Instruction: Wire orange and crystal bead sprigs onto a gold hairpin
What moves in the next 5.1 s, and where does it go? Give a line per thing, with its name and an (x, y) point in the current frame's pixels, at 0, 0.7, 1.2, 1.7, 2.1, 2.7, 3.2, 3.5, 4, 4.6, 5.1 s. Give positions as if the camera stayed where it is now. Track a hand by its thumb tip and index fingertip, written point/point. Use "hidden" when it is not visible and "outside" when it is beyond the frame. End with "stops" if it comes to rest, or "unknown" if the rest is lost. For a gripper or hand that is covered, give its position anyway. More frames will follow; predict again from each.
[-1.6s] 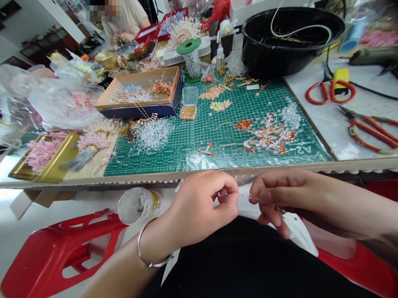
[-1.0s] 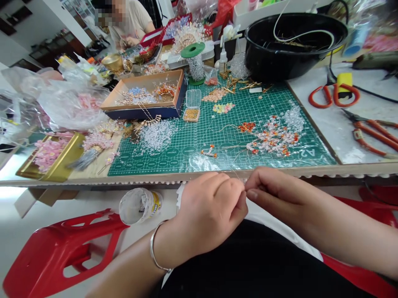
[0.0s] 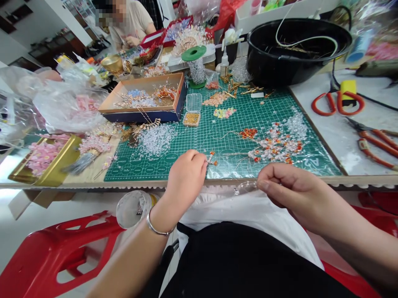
gold hairpin with dangling crystal strands: (252, 185) (248, 195) (249, 206) (250, 205) (253, 204) (250, 199) (253, 202) (252, 202) (253, 204) (252, 190) (256, 184)
left hand: (203, 163)/(206, 164) (240, 199)/(246, 202) (242, 211)/(243, 216) (240, 204)/(241, 219) (254, 209)/(250, 213) (220, 177)/(229, 179) (248, 201)/(251, 207) (238, 202)/(244, 213) (250, 207)/(250, 214) (195, 160)/(198, 161) (200, 161)/(202, 158)
right hand: (255, 179)/(264, 194) (251, 196)/(261, 209) (265, 182)/(250, 202) (245, 202)/(251, 218) (250, 208)/(256, 215) (247, 199)/(257, 209) (248, 202)/(258, 215) (252, 198)/(253, 215) (262, 208)/(261, 217) (253, 191)/(262, 199) (261, 181)/(269, 193)

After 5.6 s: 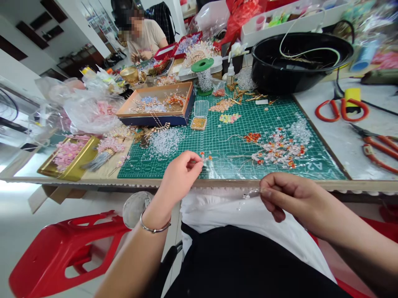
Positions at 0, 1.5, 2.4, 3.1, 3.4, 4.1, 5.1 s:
orange and crystal bead sprig: (206, 158) (258, 185) (262, 195) (264, 202) (266, 209) hidden (261, 192)
gold hairpin with dangling crystal strands: (256, 191) (266, 198) (266, 203) (266, 213) (268, 225) hidden (263, 201)
left hand: (200, 164)/(201, 164) (266, 201)/(260, 197) (265, 212)/(266, 212) (264, 212)/(261, 222) (258, 210)/(258, 218) (264, 200)/(259, 214) (247, 213)/(255, 206)
right hand: (258, 189)/(266, 203) (272, 198)/(270, 203) (263, 203)/(262, 204) (258, 216)/(265, 215) (265, 214)/(263, 215) unknown

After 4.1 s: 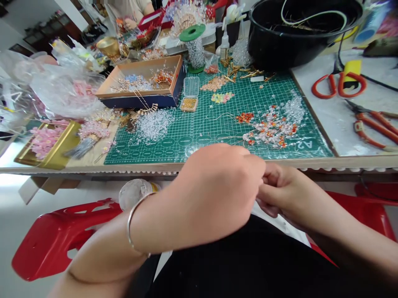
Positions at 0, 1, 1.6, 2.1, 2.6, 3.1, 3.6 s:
orange and crystal bead sprig: hidden (247, 169) (251, 184) (243, 181) (246, 171) (247, 168) (246, 167)
gold hairpin with dangling crystal strands: hidden (249, 178) (252, 195) (249, 187) (245, 179) (252, 176) (251, 176)
left hand: (250, 176)/(244, 191) (232, 191)/(241, 184) (234, 173)/(232, 172) (232, 171)/(229, 184) (235, 178)/(239, 186) (243, 189)/(256, 187) (241, 194)/(254, 186)

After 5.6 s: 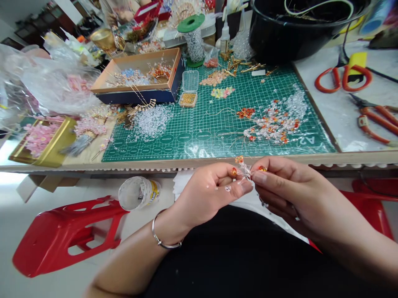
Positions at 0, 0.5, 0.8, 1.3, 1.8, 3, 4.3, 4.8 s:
orange and crystal bead sprig: (244, 169) (245, 167) (243, 168) (246, 167) (253, 157) (248, 176) (239, 180) (242, 175)
gold hairpin with dangling crystal strands: (252, 178) (253, 176) (252, 176) (254, 175) (261, 168) (249, 179) (246, 186) (250, 180)
left hand: (261, 188)/(244, 190) (267, 193)/(245, 194) (259, 190)/(246, 195) (239, 195)/(241, 193) (232, 199)/(230, 205) (235, 179)/(239, 191) (222, 176)/(223, 187) (228, 179)/(232, 188)

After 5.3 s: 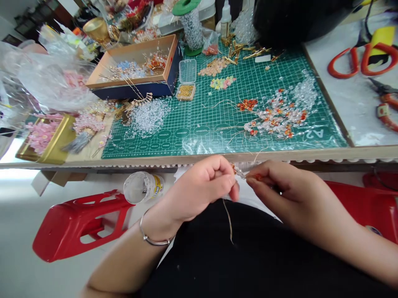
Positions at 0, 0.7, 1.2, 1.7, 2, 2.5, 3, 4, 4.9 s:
orange and crystal bead sprig: (239, 172) (245, 184) (240, 188) (236, 193) (236, 202) (238, 202) (237, 196) (242, 166) (244, 164)
gold hairpin with dangling crystal strands: (247, 178) (256, 191) (251, 194) (246, 197) (243, 206) (244, 207) (244, 201) (246, 178) (251, 172)
left hand: (233, 182)/(230, 184) (208, 181)/(205, 195) (223, 182)/(230, 186) (236, 194)/(233, 198) (239, 207)/(234, 199) (240, 203)/(225, 196) (232, 181)/(223, 190) (240, 179)/(244, 182) (234, 186)/(239, 187)
right hand: (249, 181)/(249, 189) (255, 182)/(261, 193) (248, 187)/(256, 198) (245, 189)/(251, 200) (244, 196)/(249, 207) (245, 201)/(256, 217) (244, 191)/(253, 206) (241, 179)/(248, 191) (251, 167)/(257, 182)

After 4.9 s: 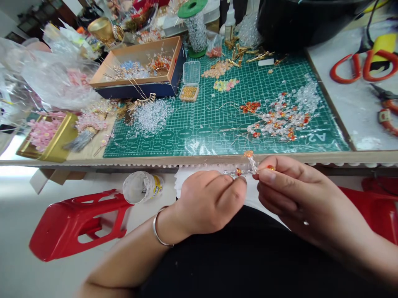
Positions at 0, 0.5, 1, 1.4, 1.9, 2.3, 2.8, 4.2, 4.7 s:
orange and crystal bead sprig: (248, 166) (245, 178) (241, 196) (251, 191) (240, 184) (238, 186) (241, 172) (248, 178) (248, 187)
gold hairpin with dangling crystal strands: (256, 174) (253, 188) (249, 203) (247, 201) (247, 194) (244, 194) (247, 181) (253, 189) (251, 194)
left hand: (238, 187)/(243, 189) (255, 185)/(237, 172) (242, 188)/(236, 185) (239, 180)/(236, 194) (234, 196)/(243, 200) (227, 193)/(241, 198) (225, 194)/(233, 196) (252, 195)/(245, 191) (246, 190)/(235, 186)
right hand: (257, 169)/(261, 184) (254, 179)/(257, 192) (247, 194)/(257, 205) (237, 201)/(250, 207) (247, 184)/(256, 201) (244, 184)/(252, 199) (247, 174)/(255, 189) (253, 178)/(257, 191) (252, 186)/(255, 199)

